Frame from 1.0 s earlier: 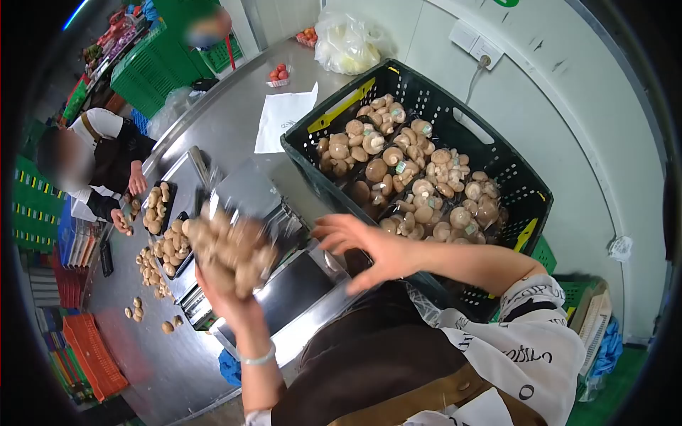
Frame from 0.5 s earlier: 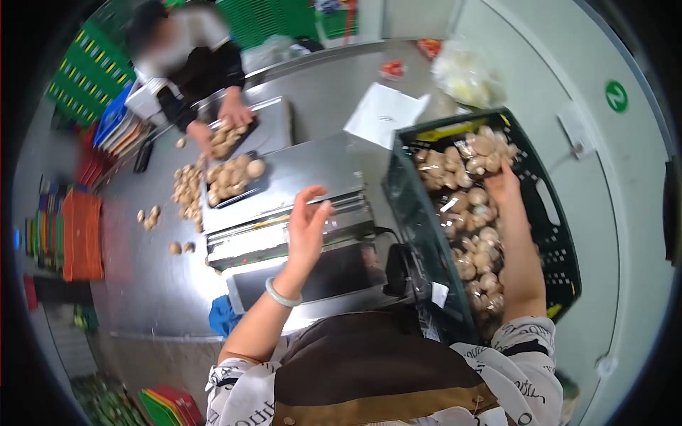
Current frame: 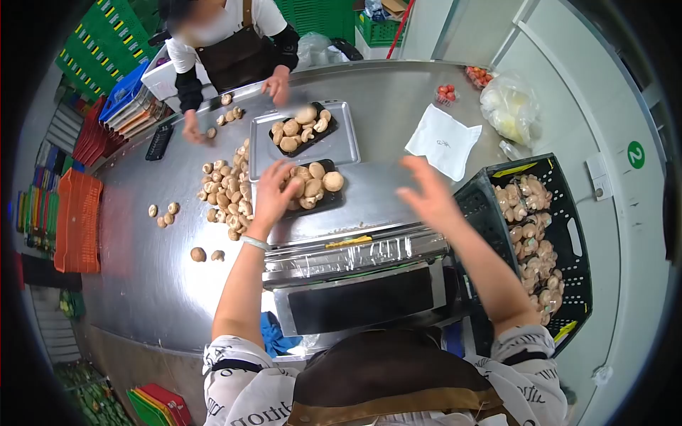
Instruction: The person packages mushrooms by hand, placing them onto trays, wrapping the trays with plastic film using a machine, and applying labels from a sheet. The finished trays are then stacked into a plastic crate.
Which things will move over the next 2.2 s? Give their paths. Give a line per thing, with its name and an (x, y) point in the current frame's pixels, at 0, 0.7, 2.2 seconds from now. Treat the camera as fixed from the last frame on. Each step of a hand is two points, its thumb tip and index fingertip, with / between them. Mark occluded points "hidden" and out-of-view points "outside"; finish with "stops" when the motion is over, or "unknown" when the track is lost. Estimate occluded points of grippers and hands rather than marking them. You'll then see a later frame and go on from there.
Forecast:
black tray of mushrooms: (311, 185) (347, 210) (339, 215)
clear plastic wrapping film: (352, 253) (352, 253) (336, 199)
left hand: (297, 182)/(291, 166) (345, 210)/(340, 188) (308, 188)/(305, 192)
right hand: (403, 193)/(406, 163) (359, 206)/(360, 188) (361, 180)/(367, 179)

